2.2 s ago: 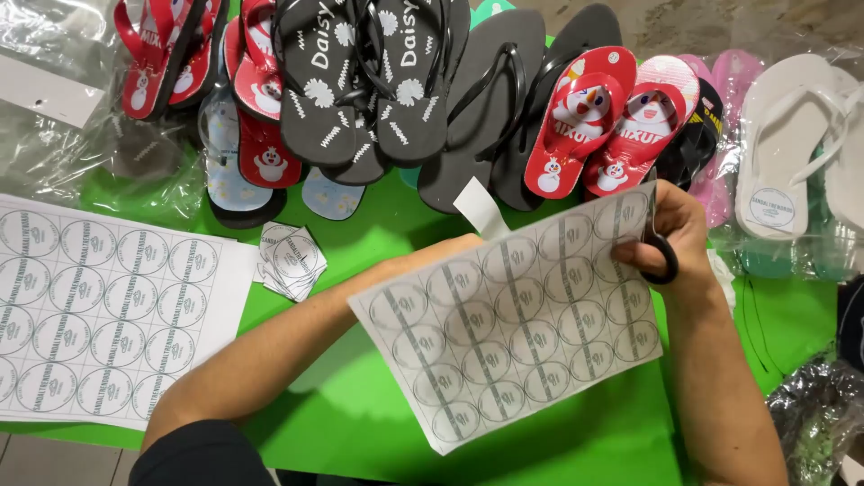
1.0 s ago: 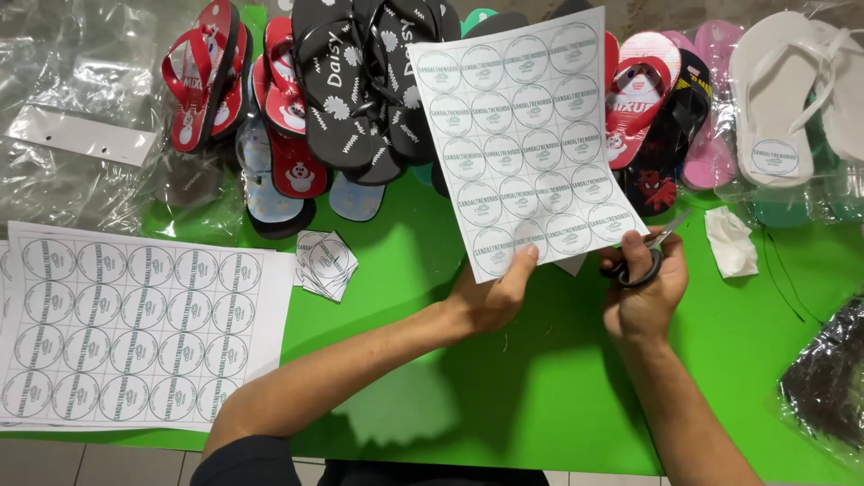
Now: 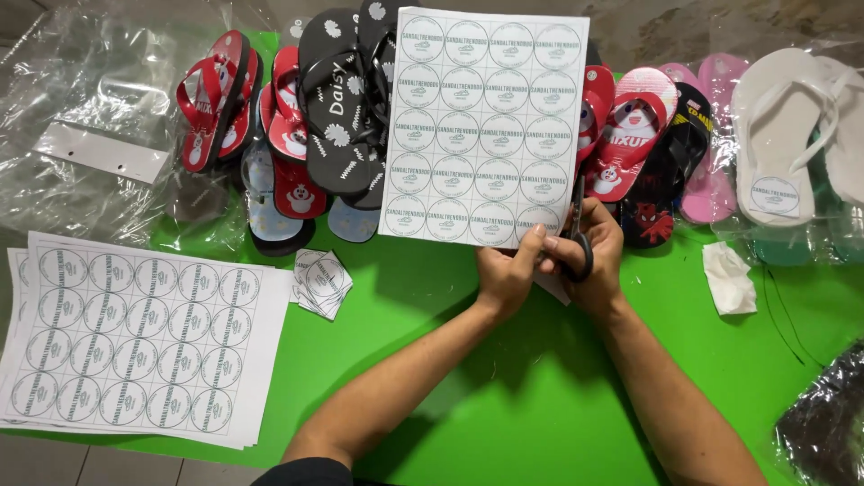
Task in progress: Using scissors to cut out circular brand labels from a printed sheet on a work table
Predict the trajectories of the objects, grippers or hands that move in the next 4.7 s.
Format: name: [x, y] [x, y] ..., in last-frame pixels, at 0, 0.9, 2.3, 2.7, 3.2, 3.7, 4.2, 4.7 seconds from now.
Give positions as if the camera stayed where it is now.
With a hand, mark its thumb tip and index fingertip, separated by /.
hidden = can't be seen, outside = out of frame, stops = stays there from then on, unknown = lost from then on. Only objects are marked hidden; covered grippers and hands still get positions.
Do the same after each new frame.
white sheet of printed circular labels: [482, 130] [425, 174] [421, 169] stops
black-handled scissors: [576, 236] [577, 233] [559, 259] stops
white paper offcut strip: [553, 288] [560, 269] hidden hidden hidden hidden hidden hidden
left hand: [552, 223]/[552, 246] [536, 217]/[540, 253] [539, 226]/[547, 260] [528, 236]/[536, 271] [537, 231]/[546, 267] [544, 214]/[550, 251] [549, 226]/[545, 256] [543, 233]/[543, 263]
right hand: [544, 236]/[562, 217] [547, 235]/[564, 221] [533, 280]/[541, 264] [526, 275]/[532, 256] stops

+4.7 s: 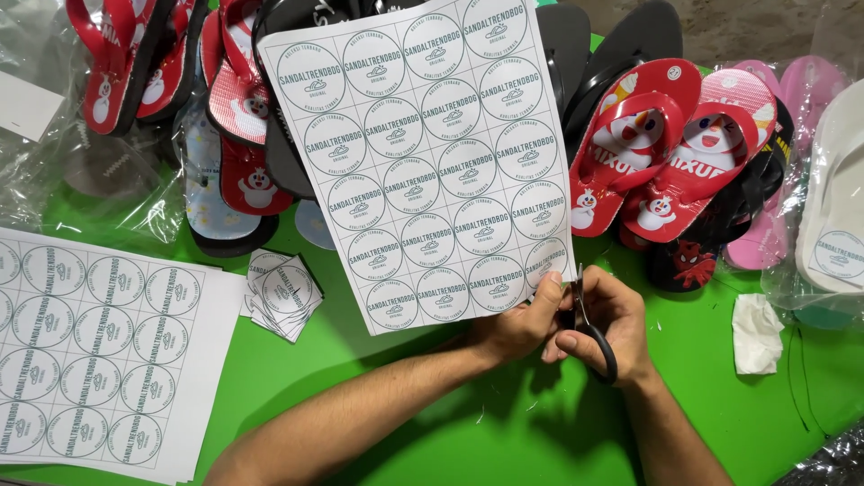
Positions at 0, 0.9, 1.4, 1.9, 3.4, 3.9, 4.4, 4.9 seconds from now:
left hand: [568, 279]/[560, 314] [584, 281]/[564, 317] [584, 286]/[566, 325] [588, 289]/[572, 307] [569, 273]/[562, 309] [563, 263]/[561, 305] [569, 273]/[570, 310] [562, 263]/[564, 319]
right hand: [549, 343]/[555, 312] [545, 340]/[556, 314] [547, 337]/[557, 313] [542, 337]/[557, 315] [548, 337]/[561, 309] [551, 337]/[564, 310] [546, 332]/[560, 306] [554, 333]/[562, 270]

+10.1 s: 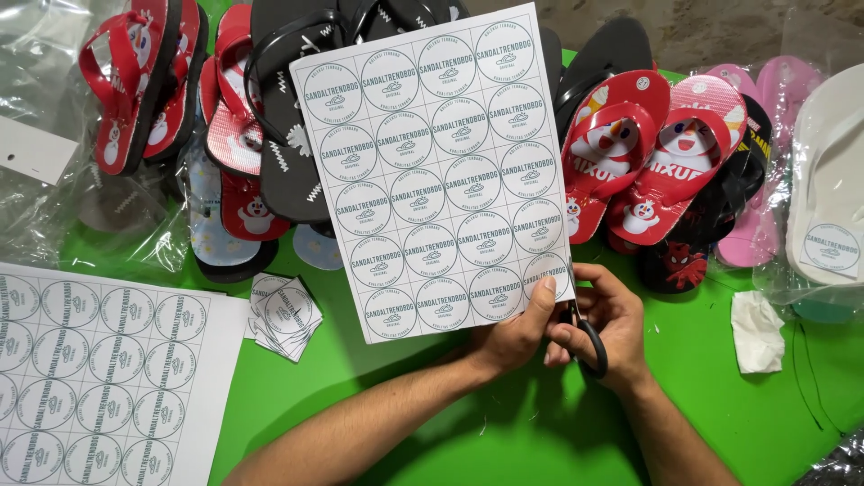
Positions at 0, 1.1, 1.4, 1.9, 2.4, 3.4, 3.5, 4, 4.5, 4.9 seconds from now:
left hand: [559, 282]/[567, 317] [577, 282]/[572, 316] [562, 282]/[571, 318] stops

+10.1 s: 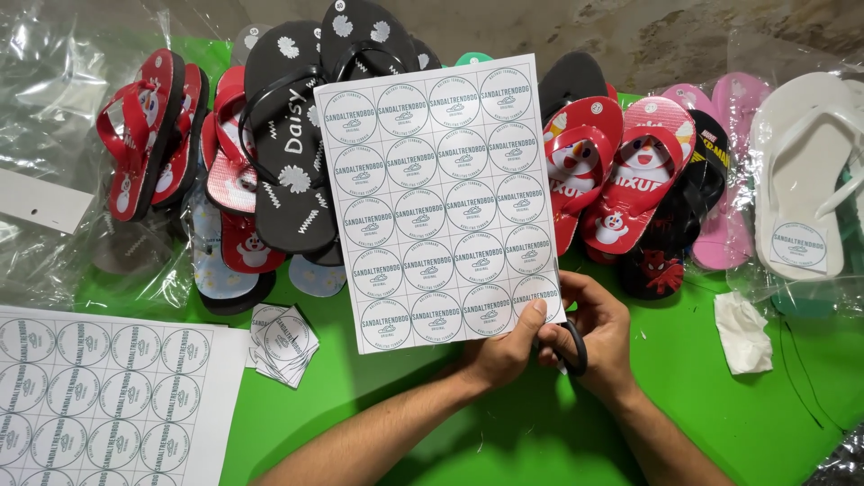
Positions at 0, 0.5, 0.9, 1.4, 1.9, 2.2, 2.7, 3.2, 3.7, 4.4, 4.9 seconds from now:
left hand: [542, 292]/[547, 315] [539, 292]/[546, 313] [544, 299]/[549, 318] [544, 302]/[547, 323] [543, 297]/[556, 329] [544, 296]/[558, 327] [543, 294]/[553, 322] [544, 295]/[551, 318] [544, 306]/[553, 329] [547, 303]/[557, 335] [551, 302]/[561, 333]
right hand: [539, 327]/[548, 275] [541, 325]/[548, 275] [544, 327]/[549, 278] [543, 327]/[546, 279] [547, 330]/[546, 278] [546, 331]/[547, 278] [544, 330]/[548, 278] [546, 328]/[549, 277] [556, 329]/[547, 275] [554, 325]/[548, 278] [552, 322]/[550, 275]

